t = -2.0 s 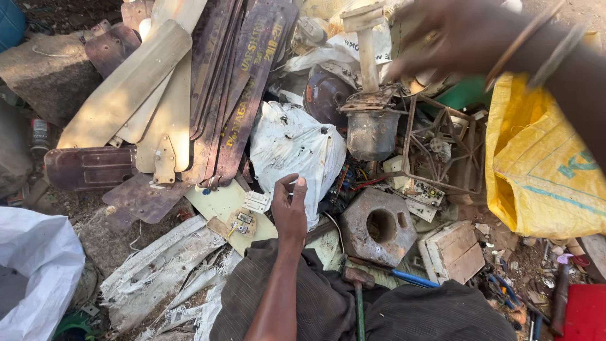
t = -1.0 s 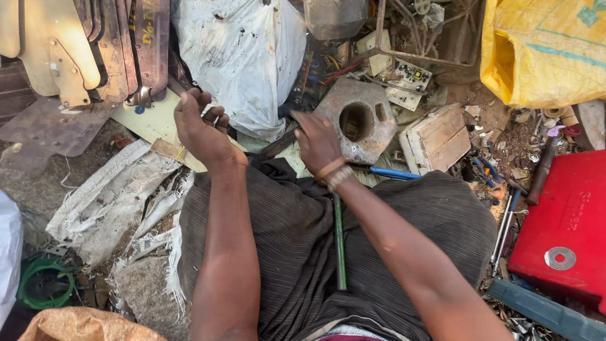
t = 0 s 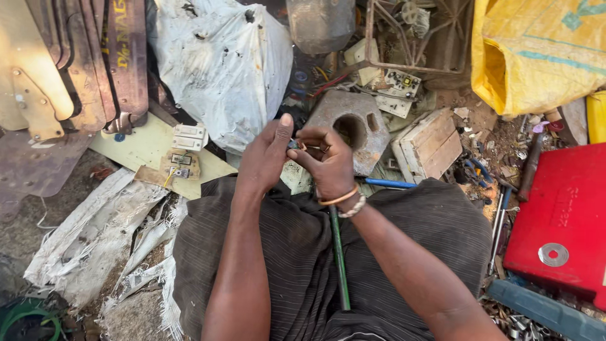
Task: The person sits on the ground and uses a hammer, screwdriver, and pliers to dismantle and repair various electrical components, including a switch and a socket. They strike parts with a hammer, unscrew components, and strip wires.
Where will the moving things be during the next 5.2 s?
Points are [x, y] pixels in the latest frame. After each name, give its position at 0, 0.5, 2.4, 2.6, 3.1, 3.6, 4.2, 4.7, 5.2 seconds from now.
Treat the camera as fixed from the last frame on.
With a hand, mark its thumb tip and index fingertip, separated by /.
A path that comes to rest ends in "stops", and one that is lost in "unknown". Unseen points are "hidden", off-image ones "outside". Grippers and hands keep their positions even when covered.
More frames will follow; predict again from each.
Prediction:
cream switch and socket box: hidden hidden [353, 201] [353, 201] [353, 201] [349, 196] [384, 187] [389, 187] [268, 126]
red wire: hidden hidden [364, 160] [364, 160] [364, 160] [366, 160] [491, 207] [491, 207] [278, 89]
left hand: [284, 120]/[287, 135] [255, 105]/[275, 123] [220, 118]/[237, 111] [227, 108]/[244, 105] [278, 120]/[277, 121] [335, 166]/[325, 165] [371, 216]/[359, 132] [368, 213]/[365, 136] [250, 125]/[232, 93]
right hand: [298, 150]/[305, 136] [325, 104]/[329, 93] outside outside [392, 198]/[385, 203] [341, 202]/[351, 175] [366, 198]/[402, 150] [374, 208]/[396, 150] [470, 152]/[477, 143]

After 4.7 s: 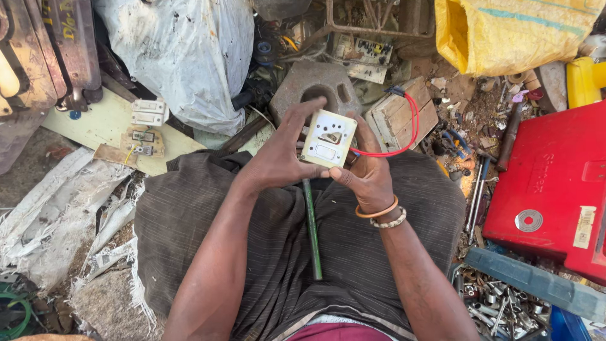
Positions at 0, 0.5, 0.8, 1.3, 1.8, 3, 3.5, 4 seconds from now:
cream switch and socket box: [329, 139] [187, 76] [255, 103] [268, 118] [279, 157] [289, 165] [289, 161] [281, 132]
red wire: [410, 142] [181, 29] [187, 46] [201, 41] [293, 71] [327, 94] [312, 98] [261, 88]
blue-handled snips: [350, 160] [350, 160] [338, 157] [414, 171] [388, 175] [339, 183] [334, 184] [342, 190]
left hand: [329, 176]/[319, 97] [191, 87]/[175, 56] [259, 113]/[241, 78] [282, 130]/[263, 70] [268, 115]/[292, 118] [290, 119]/[288, 134] [276, 104]/[295, 132] [239, 98]/[266, 105]
right hand: [331, 170]/[354, 111] [432, 110]/[439, 101] [350, 160]/[352, 155] [426, 176]/[431, 148] [351, 218]/[369, 161] [357, 212]/[360, 169] [348, 206]/[359, 178] [341, 212]/[327, 204]

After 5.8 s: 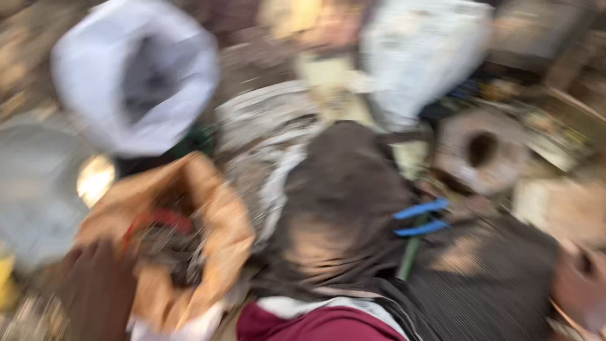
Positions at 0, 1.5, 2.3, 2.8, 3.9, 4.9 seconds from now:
blue-handled snips: [431, 216] outside outside outside hidden hidden
green circuit board: [537, 140] [537, 140] [537, 140] [539, 149] [482, 194] [468, 225]
grey cable with plug: hidden hidden [508, 121] [508, 121] [499, 157] [500, 140]
left hand: [136, 234]/[120, 229] [485, 229]/[484, 211] [457, 192]/[448, 185] [458, 188]/[451, 182] [460, 167]/[463, 166] [409, 126]/[421, 131]

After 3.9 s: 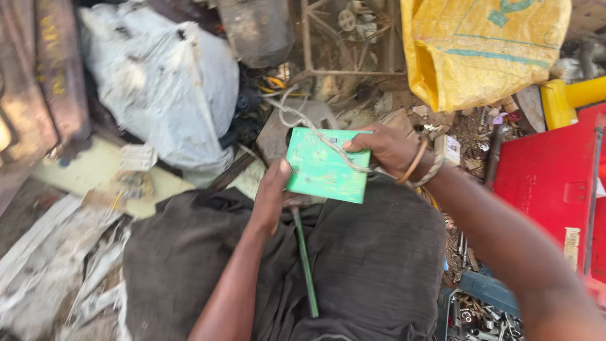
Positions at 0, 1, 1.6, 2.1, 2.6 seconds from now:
green circuit board: [329, 166] [317, 235] hidden hidden hidden
grey cable with plug: [317, 133] [306, 122] [306, 122] [306, 122] [303, 117]
left hand: [293, 165]/[297, 157] [221, 160]/[238, 151] [156, 160]/[166, 152] [174, 154]/[184, 146] [197, 153]/[207, 150]
right hand: [346, 142]/[343, 152] [342, 242]/[348, 208] outside [355, 195]/[353, 190] [327, 144]/[332, 136]

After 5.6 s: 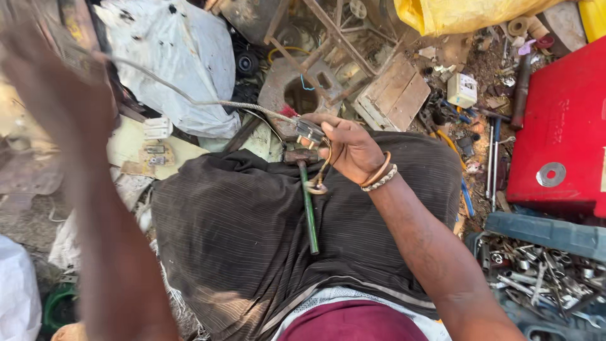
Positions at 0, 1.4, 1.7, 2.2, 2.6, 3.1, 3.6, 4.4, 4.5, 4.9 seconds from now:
blue-handled snips: [466, 194] [442, 178] [448, 182] [408, 198] [286, 244] [285, 255] [286, 248] [292, 242] [286, 241] [284, 252]
beaded metal loop: [316, 187] [236, 167] [278, 187] [227, 216] [181, 225] [202, 214] [211, 216] [197, 218] [196, 217] [206, 217]
red tassel with yellow string: [288, 112] [226, 68] [230, 108] [239, 193] [242, 203] [242, 198] [285, 176] [250, 194] [252, 190] [259, 187]
right hand: [328, 125]/[303, 115] [431, 192]/[459, 182] [445, 192]/[443, 193] [384, 235]/[374, 185] [305, 274]/[284, 254] [304, 285]/[276, 266] [302, 281]/[275, 246] [296, 272]/[285, 268] [293, 275]/[282, 274] [295, 288]/[274, 274]

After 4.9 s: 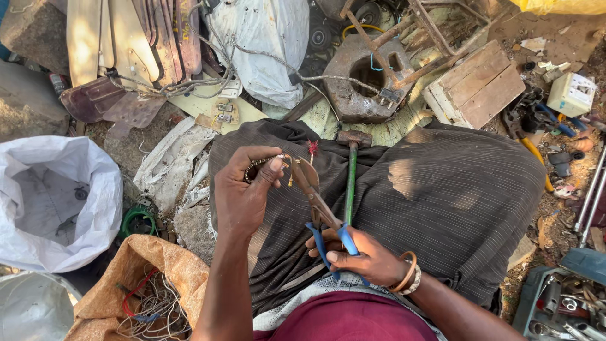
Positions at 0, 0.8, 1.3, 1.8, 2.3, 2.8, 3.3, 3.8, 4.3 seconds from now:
blue-handled snips: [323, 214] [324, 212] [328, 217] [380, 183] [383, 169] [456, 196] [549, 256] hidden hidden
beaded metal loop: [263, 165] [275, 172] [281, 172] [271, 166] hidden hidden hidden hidden hidden
red tassel with yellow string: [312, 148] [315, 147] [311, 150] [302, 160] [302, 160] [302, 160] [366, 159] [244, 127] hidden
left hand: [279, 162]/[279, 152] [291, 169]/[291, 161] [294, 166]/[296, 162] [241, 153]/[275, 144] [136, 185]/[119, 165] [79, 69]/[46, 50] [351, 165]/[357, 145] [243, 151]/[245, 134] [240, 126]/[242, 115]
right hand: [328, 256]/[314, 241] [324, 252]/[324, 208] [322, 251]/[319, 212] [366, 215]/[359, 180] [371, 201]/[368, 170] [438, 212]/[431, 176] [529, 252]/[548, 238] [533, 250]/[544, 244] [431, 113]/[444, 93]

